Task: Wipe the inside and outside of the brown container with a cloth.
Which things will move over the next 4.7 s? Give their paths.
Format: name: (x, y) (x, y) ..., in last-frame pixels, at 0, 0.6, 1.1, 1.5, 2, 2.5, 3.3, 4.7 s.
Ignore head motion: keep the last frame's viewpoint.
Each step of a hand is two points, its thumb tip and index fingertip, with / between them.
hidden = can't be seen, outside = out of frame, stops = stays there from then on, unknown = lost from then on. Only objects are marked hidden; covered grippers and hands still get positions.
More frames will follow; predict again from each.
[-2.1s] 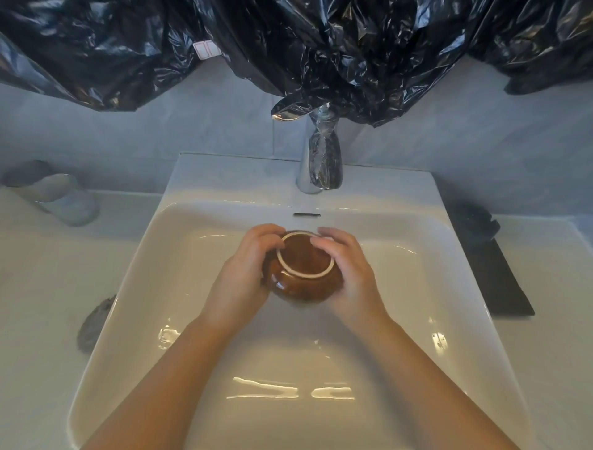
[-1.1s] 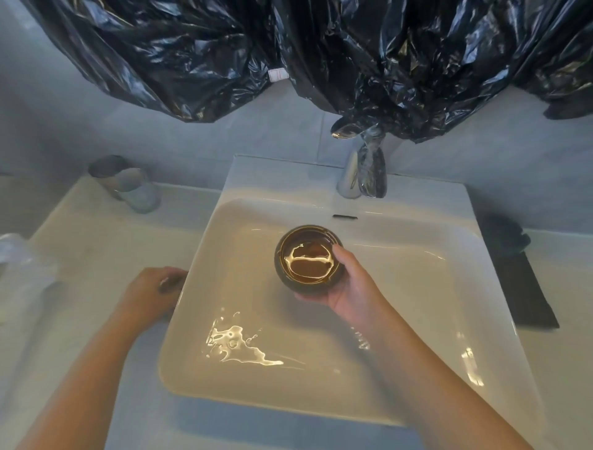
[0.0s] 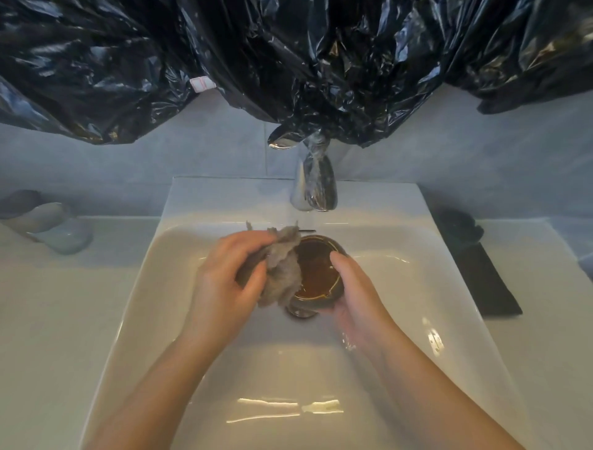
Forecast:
round brown ceramic container: (317, 272) (330, 270) (334, 279) (334, 271) (337, 284) (329, 278) (334, 284) (311, 253)
gray-brown cloth: (276, 266) (322, 262) (329, 285) (340, 289) (332, 299) (326, 294) (328, 300) (297, 265)
left hand: (263, 262)/(277, 238) (325, 313)/(333, 286) (336, 303)/(336, 267) (354, 301)/(350, 272) (349, 309)/(350, 287) (342, 306)/(342, 284) (348, 313)/(346, 291) (317, 268)/(322, 253)
right hand: (328, 256)/(312, 251) (331, 249)/(314, 251) (344, 257)/(325, 259) (344, 255)/(331, 241) (343, 252)/(316, 275) (346, 244)/(306, 263) (338, 253)/(314, 260) (321, 239)/(308, 222)

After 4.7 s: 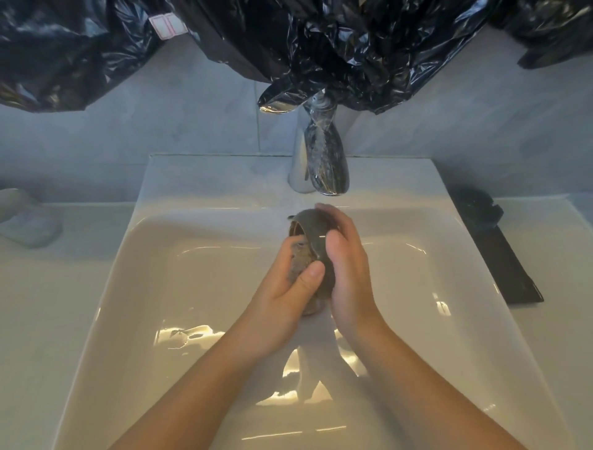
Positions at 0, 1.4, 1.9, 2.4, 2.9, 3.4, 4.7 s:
round brown ceramic container: (316, 246) (311, 251) (317, 251) (324, 258) (342, 256) (334, 257) (328, 261)
gray-brown cloth: (300, 264) (287, 258) (294, 285) (291, 265) (320, 248) (315, 261) (311, 267)
left hand: (324, 265)/(330, 246) (315, 256)/(316, 244) (304, 243)/(316, 240) (282, 237)/(291, 230) (310, 268)/(334, 252) (312, 271)/(322, 268) (315, 255)/(301, 279)
right hand: (328, 229)/(311, 208) (311, 242)/(305, 209) (307, 247)/(307, 211) (328, 237)/(310, 216) (364, 226)/(316, 223) (347, 232)/(325, 218) (341, 235)/(320, 222)

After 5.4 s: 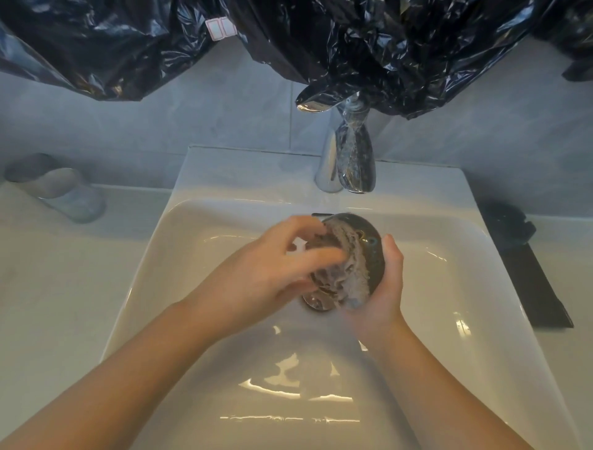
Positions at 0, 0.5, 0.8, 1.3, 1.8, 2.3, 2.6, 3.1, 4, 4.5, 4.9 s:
round brown ceramic container: (354, 254) (347, 259) (358, 256) (345, 259) (348, 261) (355, 255) (356, 250) (331, 254) (302, 303) (309, 270) (303, 297)
gray-brown cloth: (341, 264) (329, 255) (338, 248) (334, 261) (324, 277) (320, 260) (262, 246) (285, 249) (274, 264) (269, 286) (271, 275)
left hand: (323, 282)/(342, 246) (330, 250)/(309, 255) (345, 253)/(324, 230) (326, 259)/(334, 248) (340, 248)/(351, 269) (293, 253)/(307, 264) (243, 227)/(273, 229) (308, 249)/(287, 217) (305, 266)/(303, 248) (293, 246)/(286, 233) (279, 269)/(298, 250)
right hand: (374, 232)/(325, 229) (362, 227)/(323, 223) (383, 231)/(332, 224) (362, 232)/(323, 225) (351, 253)/(348, 213) (372, 232)/(342, 218) (395, 228)/(340, 219) (365, 227)/(320, 231) (316, 260)/(296, 260) (332, 244)/(315, 236) (318, 261)/(297, 263)

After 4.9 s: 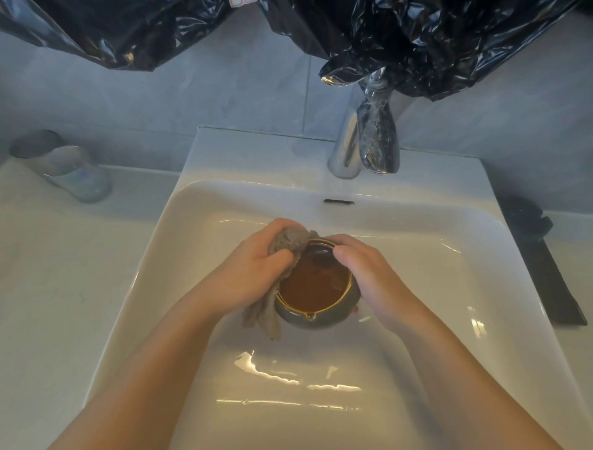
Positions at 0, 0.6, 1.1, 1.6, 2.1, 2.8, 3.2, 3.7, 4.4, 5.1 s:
round brown ceramic container: (316, 283) (318, 257) (311, 253) (308, 291) (319, 265) (315, 253) (325, 284) (315, 281) (325, 271) (323, 264)
gray-brown cloth: (283, 260) (284, 235) (279, 229) (304, 246) (293, 238) (281, 231) (301, 245) (300, 240) (280, 271) (278, 286)
left hand: (292, 254)/(311, 235) (281, 233)/(291, 208) (276, 230)/(288, 206) (296, 254)/(321, 226) (290, 242)/(301, 215) (278, 236)/(283, 208) (297, 255)/(321, 228) (294, 252)/(317, 223) (296, 245)/(312, 228) (299, 244)/(307, 235)
right hand: (333, 247)/(310, 249) (339, 245)/(323, 223) (328, 234)/(325, 218) (329, 267)/(309, 265) (332, 244)/(321, 230) (326, 238)/(320, 228) (332, 256)/(322, 265) (331, 260)/(322, 250) (347, 253)/(328, 251) (340, 247)/(327, 231)

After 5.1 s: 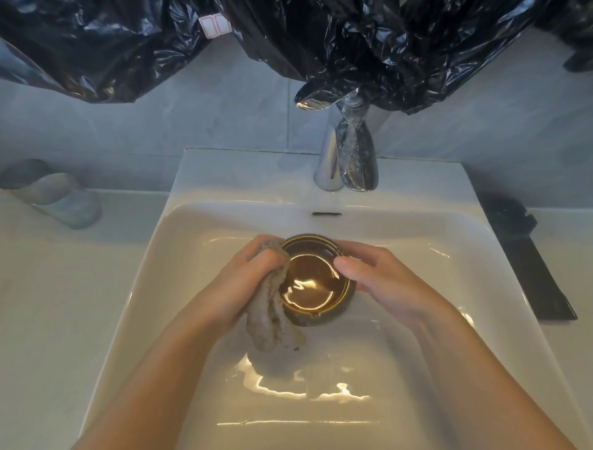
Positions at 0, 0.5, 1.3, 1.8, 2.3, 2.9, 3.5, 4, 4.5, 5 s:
round brown ceramic container: (313, 278) (309, 256) (315, 304) (310, 273) (309, 294) (313, 261) (320, 260) (324, 259) (330, 245) (335, 250)
gray-brown cloth: (270, 304) (283, 289) (261, 325) (278, 295) (272, 307) (273, 268) (292, 235) (312, 228) (306, 261) (259, 256)
left hand: (287, 261)/(296, 251) (282, 246)/(283, 239) (274, 283)/(270, 278) (294, 244)/(285, 242) (297, 238)/(304, 255) (269, 244)/(260, 220) (292, 223)/(292, 202) (311, 229)/(326, 201) (299, 270)/(317, 257) (253, 258)/(262, 235)
right hand: (328, 261)/(315, 246) (326, 254)/(320, 227) (329, 279)/(307, 263) (290, 326)/(307, 221) (296, 342)/(291, 236) (310, 290)/(294, 231) (318, 265)/(290, 231) (309, 271)/(299, 225) (322, 251)/(292, 233) (361, 240)/(294, 226)

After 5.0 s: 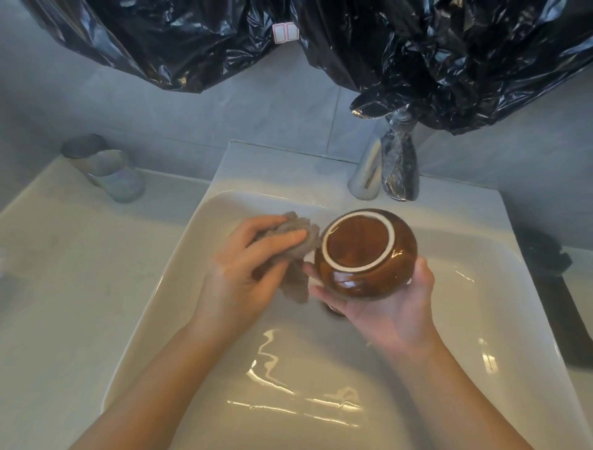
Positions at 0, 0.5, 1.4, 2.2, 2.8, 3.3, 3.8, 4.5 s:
round brown ceramic container: (366, 254) (330, 284) (345, 265) (353, 260) (354, 260) (356, 256) (346, 261) (289, 270)
gray-brown cloth: (293, 249) (320, 234) (296, 247) (328, 251) (323, 263) (310, 277) (293, 280) (139, 267)
left hand: (287, 250)/(299, 229) (302, 233)/(327, 216) (297, 249)/(303, 220) (329, 243)/(344, 220) (326, 250)/(341, 232) (329, 250)/(345, 239) (307, 265)/(324, 255) (133, 263)/(139, 242)
right hand: (395, 247)/(328, 226) (343, 280)/(297, 253) (357, 266)/(317, 238) (350, 257)/(323, 237) (350, 256)/(320, 240) (351, 256)/(328, 237) (352, 258)/(320, 241) (285, 273)/(278, 240)

